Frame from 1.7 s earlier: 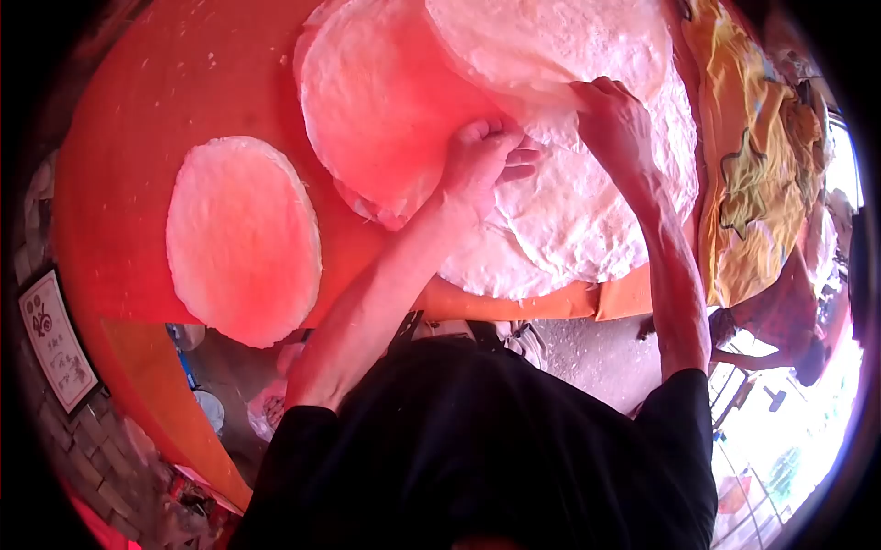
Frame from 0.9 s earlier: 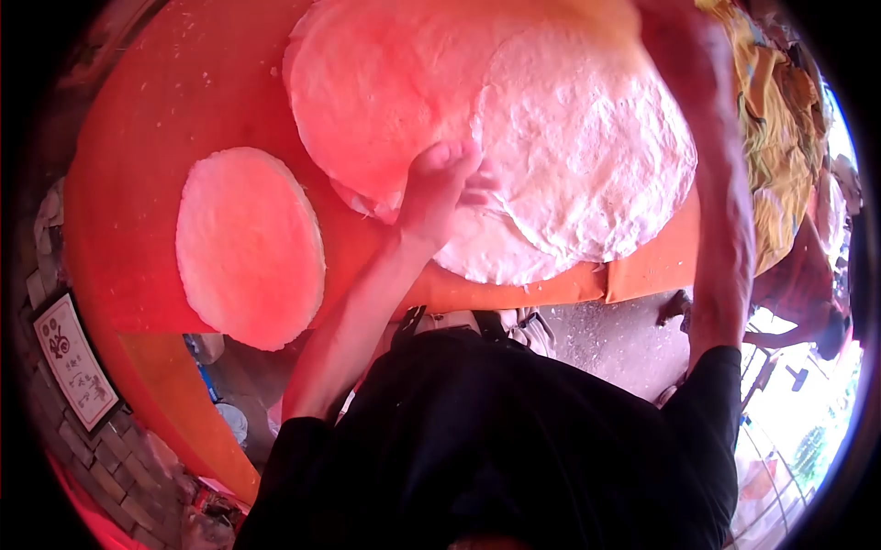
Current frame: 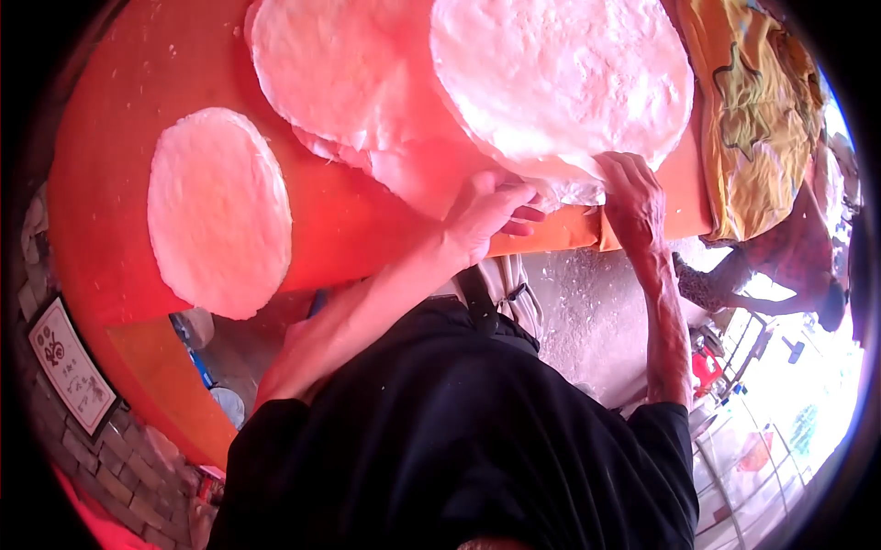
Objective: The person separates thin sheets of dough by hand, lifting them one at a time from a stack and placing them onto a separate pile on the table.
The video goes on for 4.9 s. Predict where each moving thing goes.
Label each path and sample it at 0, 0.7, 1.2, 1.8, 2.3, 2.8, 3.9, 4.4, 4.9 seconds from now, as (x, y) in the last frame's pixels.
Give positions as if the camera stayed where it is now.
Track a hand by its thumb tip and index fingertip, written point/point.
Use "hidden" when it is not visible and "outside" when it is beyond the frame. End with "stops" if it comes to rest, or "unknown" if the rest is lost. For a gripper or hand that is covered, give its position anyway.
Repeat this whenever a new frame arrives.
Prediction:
thin round dough sheets (bunch): (562, 76) (608, 2) outside (359, 36) (371, 42) (371, 18) (421, 63) outside outside
left hand: (529, 187)/(534, 191) (410, 163)/(414, 155) (321, 140)/(329, 139) (330, 133)/(335, 141) (311, 112)/(327, 107) (401, 124)/(411, 126) (313, 146)/(356, 127) (348, 147)/(371, 141) (414, 79)/(424, 74)

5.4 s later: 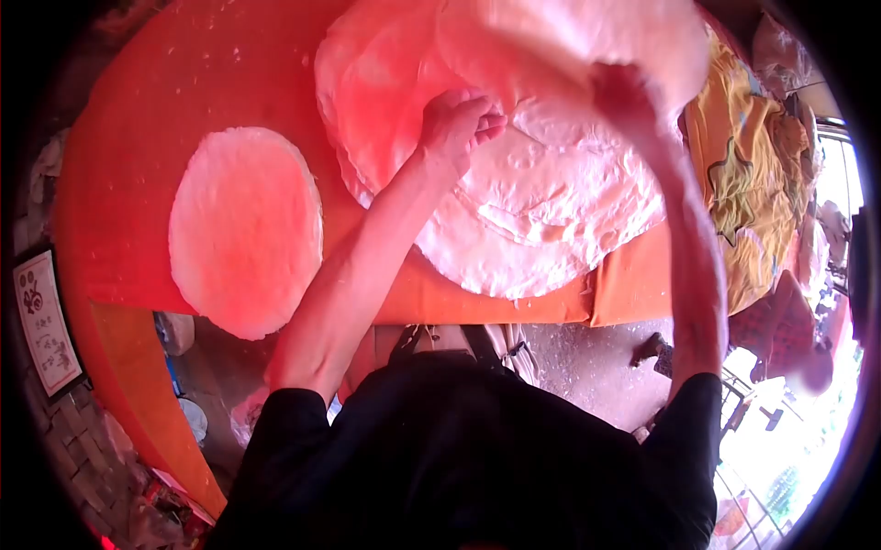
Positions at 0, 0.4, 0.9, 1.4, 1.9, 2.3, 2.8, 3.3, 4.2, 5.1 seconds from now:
thin round dough sheets (bunch): (575, 48) (571, 56) (564, 64) (561, 70) (574, 164) (566, 172) (738, 185) (474, 145) (473, 165) (447, 158)
left hand: (488, 98)/(488, 96) (505, 100)/(504, 107) (509, 80)/(516, 85) (474, 138)/(484, 134) (419, 130)/(442, 127) (454, 172)/(464, 171) (370, 198)/(374, 195) (348, 246)/(362, 236) (358, 254)/(377, 239) (353, 215)/(339, 196)
right hand: (600, 78)/(602, 75) (571, 95)/(567, 92) (532, 103)/(534, 91) (596, 129)/(589, 126) (685, 160)/(672, 143) (664, 167)/(654, 143) (786, 192)/(787, 182) (461, 267)/(448, 258) (380, 231)/(379, 215) (543, 150)/(548, 135)

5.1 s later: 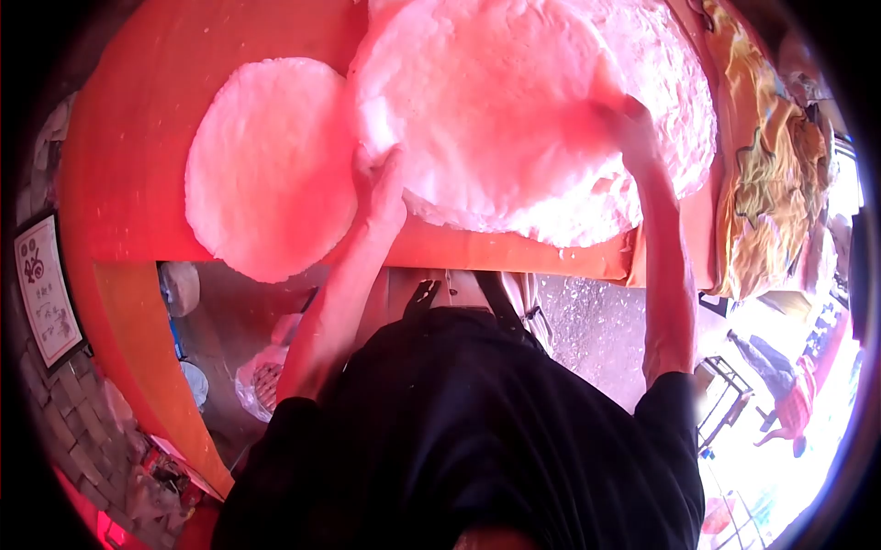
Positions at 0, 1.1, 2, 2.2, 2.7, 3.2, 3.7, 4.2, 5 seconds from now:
thin round dough sheets (bunch): (489, 110) (301, 154) (290, 166) (282, 163) stops
thin round dough sheets (bunch): hidden (566, 63) (566, 63) (566, 63) (610, 88) (610, 98) (623, 107) (613, 106) (607, 121)
left hand: (399, 151)/(382, 133) (188, 221)/(181, 200) (202, 242)/(196, 237) (177, 231)/(166, 227) (430, 162)/(425, 139) (508, 110)/(536, 116) (550, 135)/(546, 122) (544, 148)/(535, 132) (502, 137)/(504, 128)
right hand: (598, 105)/(600, 94) (378, 88)/(370, 82) (387, 113)/(398, 72) (565, 166)/(582, 122) (583, 154)/(574, 132) (553, 190)/(557, 186) (562, 174)/(570, 149) (561, 160)/(571, 139) (542, 190)/(542, 186)

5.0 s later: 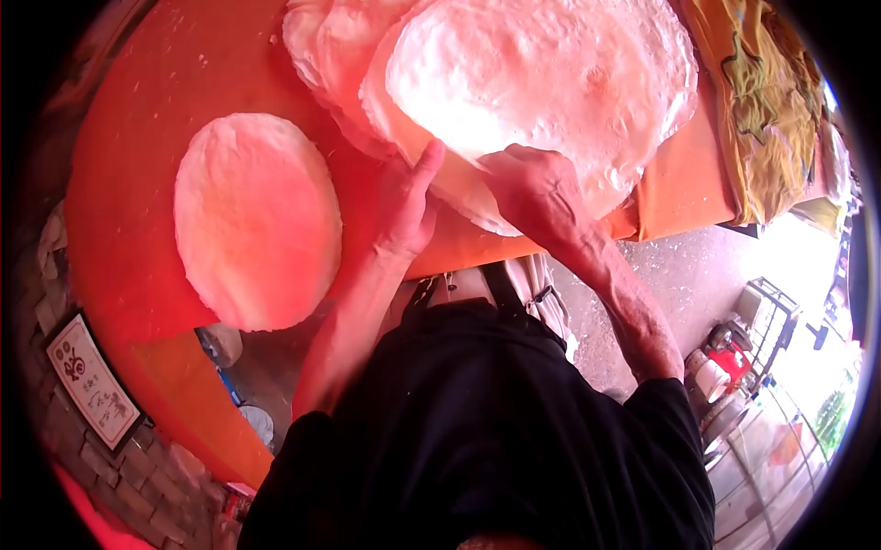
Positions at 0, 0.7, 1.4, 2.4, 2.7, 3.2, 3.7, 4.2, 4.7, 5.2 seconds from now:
thin round dough sheets (bunch): (530, 85) (542, 98) (543, 101) (540, 101) (556, 84) (558, 90) (774, 123) (517, 82) (515, 109) (457, 96)
left hand: (429, 142)/(434, 127) (461, 146)/(453, 120) (455, 151)/(448, 121) (427, 163)/(425, 166) (421, 150)/(406, 137) (518, 157)/(479, 91) (499, 158)/(485, 108) (402, 154)/(392, 136) (428, 174)/(429, 181) (412, 178)/(418, 181)
right hand: (496, 178)/(496, 174) (474, 174)/(482, 164) (486, 165)/(492, 157) (509, 148)/(504, 142) (570, 118)/(563, 118) (510, 132)/(526, 122) unknown

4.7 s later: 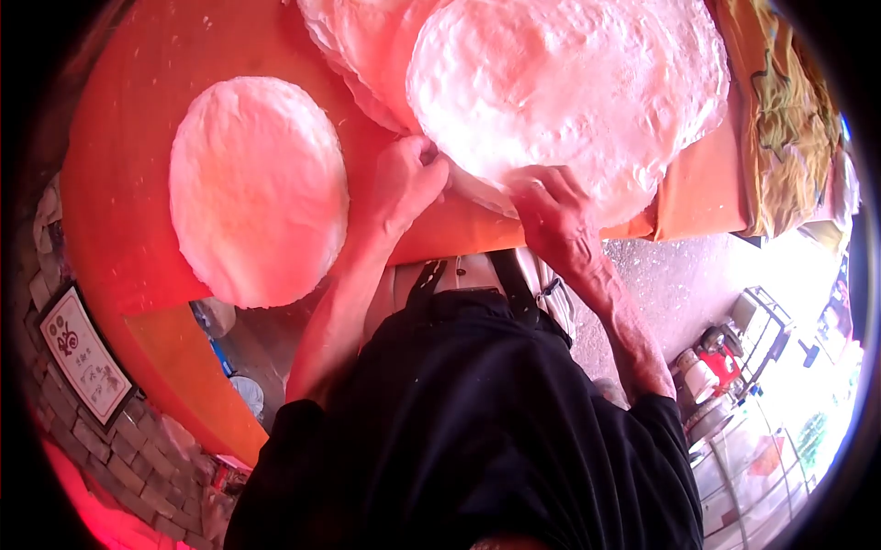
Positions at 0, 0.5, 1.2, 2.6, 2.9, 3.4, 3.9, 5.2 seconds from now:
thin round dough sheets (bunch): (564, 96) (529, 73) (557, 89) (615, 70) (540, 93) (521, 100) (514, 92) (556, 84)
left hand: (447, 153)/(447, 161) (432, 156)/(437, 160) (459, 169)/(465, 157) (439, 173)/(446, 173) (443, 189)/(455, 183) (390, 160)/(426, 146) (396, 163)/(421, 157) (482, 189)/(483, 143)
right hand: (528, 199)/(520, 184) (660, 141)/(645, 105) (514, 173)/(517, 148) (616, 152)/(603, 152) (487, 177)/(501, 175) (446, 216)/(464, 166) (464, 176)/(467, 165) (572, 78)/(558, 71)

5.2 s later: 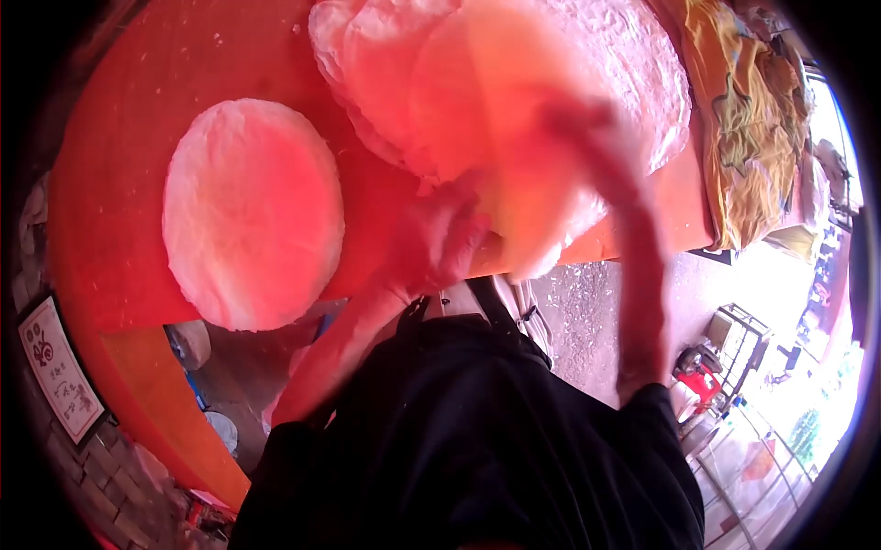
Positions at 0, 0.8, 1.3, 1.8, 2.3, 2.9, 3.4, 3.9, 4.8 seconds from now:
thin round dough sheets (bunch): (537, 124) (555, 96) (542, 116) (539, 127) (543, 127) (707, 127) (533, 121) (713, 133) (503, 162)
left hand: (474, 214)/(474, 175) (443, 200)/(439, 198) (437, 182)/(473, 183) (454, 170)/(470, 163) (462, 190)/(466, 171) (438, 193)/(446, 183) (436, 213)/(456, 205) (425, 216)/(446, 209) (427, 237)/(449, 235)
right hand: (550, 119)/(538, 113) (563, 173)/(547, 154) (542, 205)/(528, 183) (512, 209)/(517, 192) (510, 195)/(514, 178) (797, 117)/(789, 110) (583, 200)/(579, 194) (811, 98)/(810, 93) (467, 246)/(460, 222)

